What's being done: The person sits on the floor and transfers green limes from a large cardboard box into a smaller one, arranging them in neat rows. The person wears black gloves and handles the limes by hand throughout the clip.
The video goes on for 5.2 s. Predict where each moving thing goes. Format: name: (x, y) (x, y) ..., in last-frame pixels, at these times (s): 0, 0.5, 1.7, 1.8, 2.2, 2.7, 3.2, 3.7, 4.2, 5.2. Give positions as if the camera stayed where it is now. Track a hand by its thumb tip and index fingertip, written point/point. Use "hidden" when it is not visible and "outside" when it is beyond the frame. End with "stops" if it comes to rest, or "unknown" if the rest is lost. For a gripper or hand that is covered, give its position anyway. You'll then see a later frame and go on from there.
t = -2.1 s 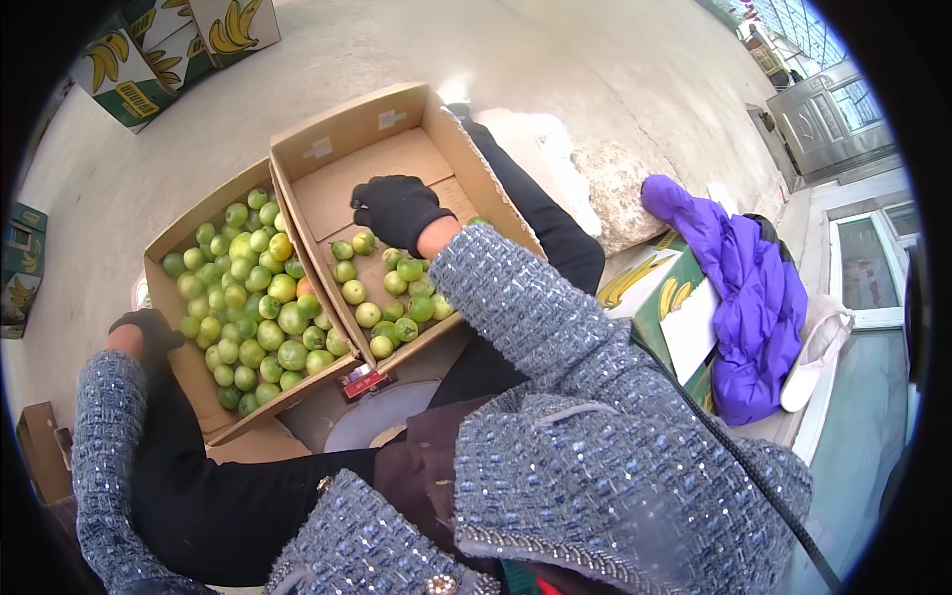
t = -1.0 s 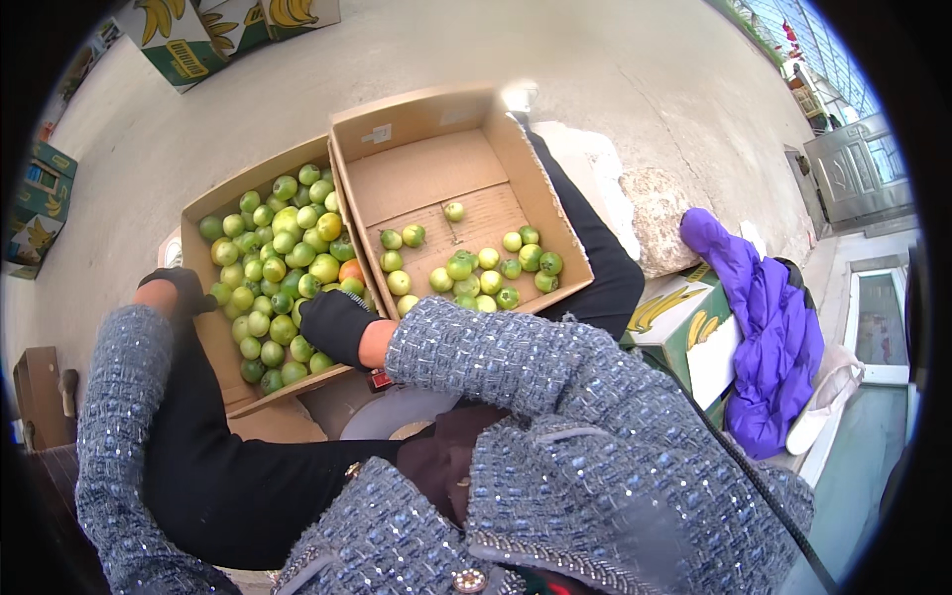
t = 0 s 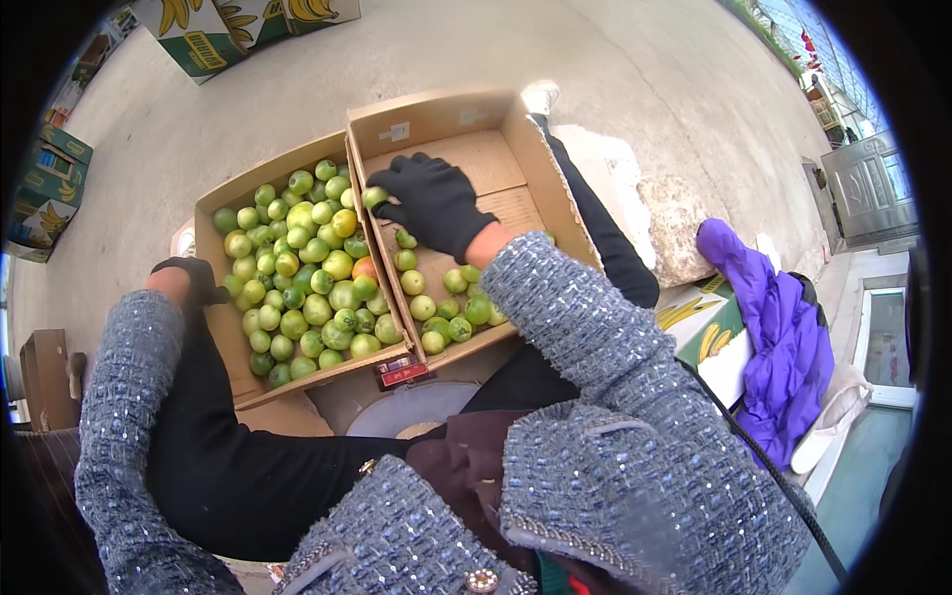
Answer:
yellow-green lime: (373, 198) (344, 213) hidden hidden hidden hidden hidden hidden hidden hidden
green lime: hidden hidden (483, 260) (483, 260) (470, 259) (339, 254) hidden hidden hidden hidden
pale yellow-green lime: (507, 259) (507, 259) (507, 259) (507, 259) (507, 259) (507, 259) (507, 259) (427, 269) (320, 285) hidden
green lime: hidden hidden (459, 266) (459, 266) (459, 266) (459, 266) (459, 266) (459, 266) (459, 266) (453, 245)
right hand: (379, 208)/(377, 190) (355, 253)/(356, 249) (303, 334)/(304, 332) (307, 329)/(310, 328) (476, 260)/(471, 250) (354, 260)/(343, 244) (287, 338)/(289, 335) (491, 271)/(487, 261) (332, 292)/(317, 278) (451, 255)/(445, 235)

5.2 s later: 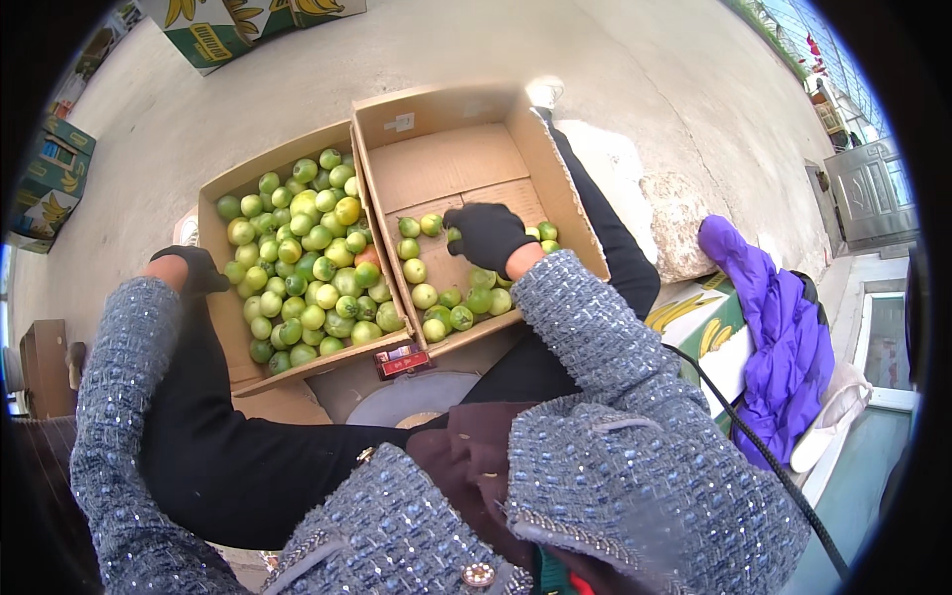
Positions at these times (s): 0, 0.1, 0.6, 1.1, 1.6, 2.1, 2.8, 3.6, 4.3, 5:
green lime: (454, 235) (401, 193) hidden hidden hidden hidden hidden hidden hidden hidden
light green lime: (483, 276) (483, 276) (483, 276) (483, 276) (475, 273) (325, 203) hidden hidden hidden hidden
light green lime: hidden hidden hidden hidden hidden (528, 235) (528, 235) (528, 235) (528, 235) (301, 170)
right hand: (451, 245)/(446, 226) (397, 211)/(392, 189) (321, 183)/(312, 171) (499, 269)/(492, 250) (488, 280)/(469, 268) (357, 226)/(338, 216) (348, 225)/(326, 194) (315, 218)/(302, 207) (517, 226)/(510, 210) (307, 179)/(303, 164)

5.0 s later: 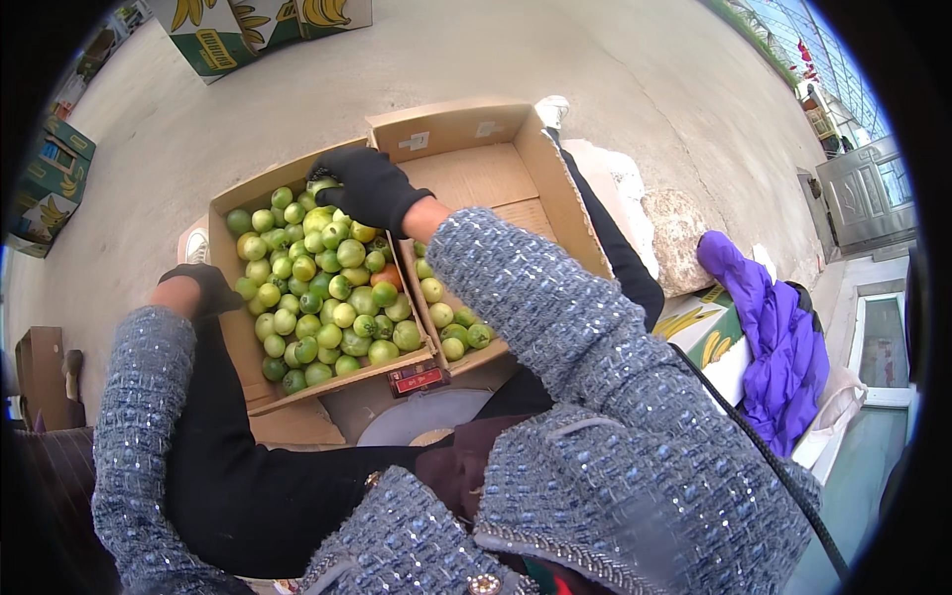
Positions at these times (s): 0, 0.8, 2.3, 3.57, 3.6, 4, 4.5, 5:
pale green lime: (506, 317) (506, 317) (506, 317) hidden hidden hidden (453, 267) hidden
right hand: (321, 194)/(317, 178) (512, 237)/(508, 225) (501, 282)/(499, 268) (316, 276)/(313, 273) (319, 271)/(315, 267) (471, 337)/(478, 318) (448, 280)/(450, 257) (306, 334)/(296, 328)

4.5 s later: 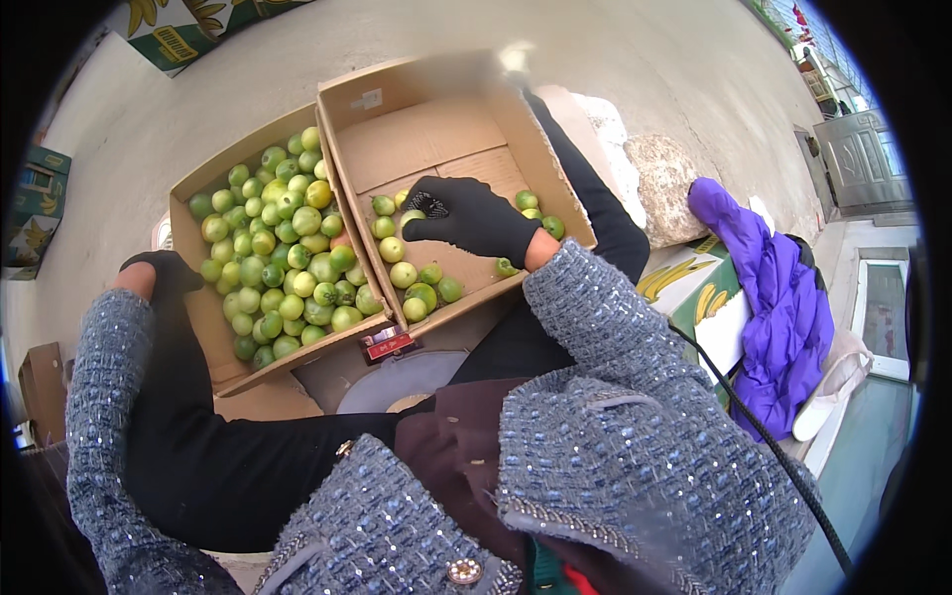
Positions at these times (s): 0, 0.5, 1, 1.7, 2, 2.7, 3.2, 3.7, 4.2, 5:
large dark green lime: (422, 295) (422, 295) (422, 295) (422, 295) (422, 295) (422, 295) (422, 295) (414, 295) (316, 267) hidden
yellow-green lime: (531, 222) (531, 222) (531, 222) (531, 222) (531, 222) (531, 222) (531, 222) (531, 222) (531, 222) (508, 223)
right hand: (408, 236)/(412, 212) (276, 306)/(266, 300) (454, 250)/(444, 227) (442, 281)/(434, 264) (409, 314)/(412, 297) (357, 280)/(353, 275) (419, 212)/(424, 203) (416, 311)/(435, 282) (331, 291)/(315, 237) (519, 200)/(512, 187)

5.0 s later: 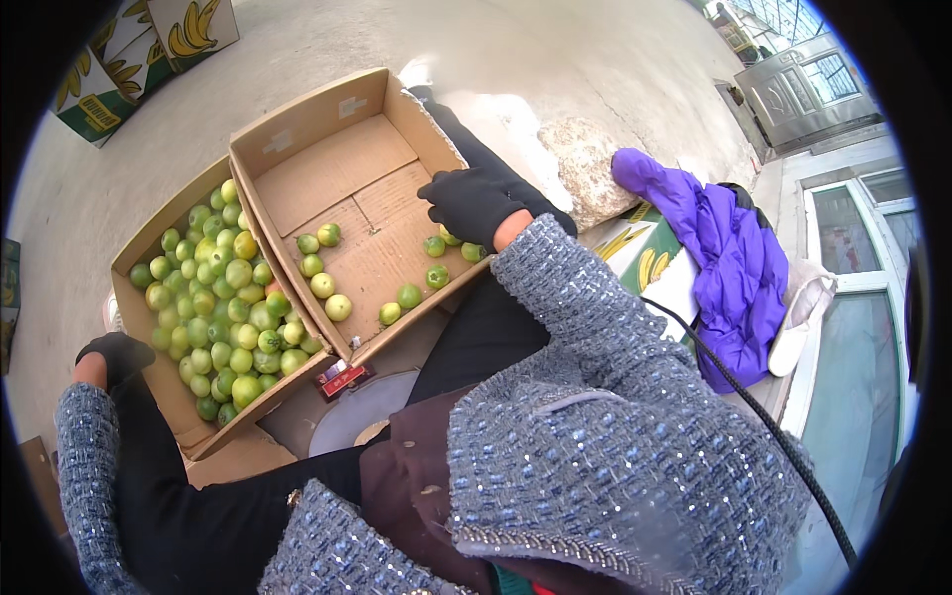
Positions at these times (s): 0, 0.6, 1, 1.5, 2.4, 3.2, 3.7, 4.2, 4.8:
yellow-green lime: (424, 237) (408, 241) (263, 382) hidden hidden hidden hidden hidden hidden
green lime: (470, 230) (470, 230) (470, 230) (470, 230) (470, 230) (411, 258) (266, 329) hidden hidden
mottled green lime: (437, 277) (437, 277) (437, 277) (437, 277) (437, 277) (437, 277) (437, 277) (437, 277) (372, 270)
left hand: (155, 342)/(147, 341) (149, 360)/(144, 361) stops
right hand: (432, 211)/(424, 200) (418, 257)/(399, 232) (280, 370)/(256, 378) (353, 226)/(336, 211) (273, 342)/(249, 343) (415, 269)/(415, 254) (285, 340)/(260, 324) (368, 222)/(362, 208) (380, 286)/(371, 267)

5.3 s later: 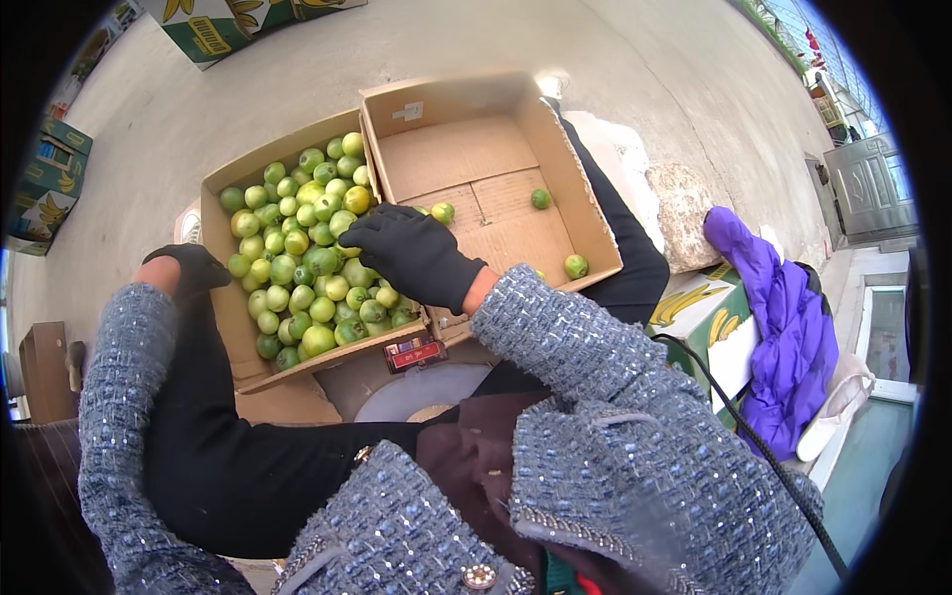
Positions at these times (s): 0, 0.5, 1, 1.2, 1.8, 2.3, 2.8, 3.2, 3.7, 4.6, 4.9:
small yellow-green lime: (491, 302) (482, 303) (447, 244) (383, 242) hidden hidden hidden hidden hidden hidden hidden
green lime with pale underside: (540, 198) (540, 198) (540, 198) (540, 198) hidden hidden (414, 220) (374, 230) hidden hidden hidden
mottled yellow-green lime: (576, 266) (576, 266) (576, 266) (576, 266) (576, 266) (576, 266) (576, 266) (576, 266) (576, 266) (476, 248) (432, 241)
right hand: (367, 258)/(349, 241) (492, 302)/(493, 280) (438, 254)/(448, 231) (375, 258)/(382, 224) (520, 201)/(520, 195) (512, 284)/(531, 278) (396, 245)/(413, 220) (362, 244)/(374, 220) (283, 320)/(284, 319) (553, 259)/(552, 256) (430, 262)/(435, 243)

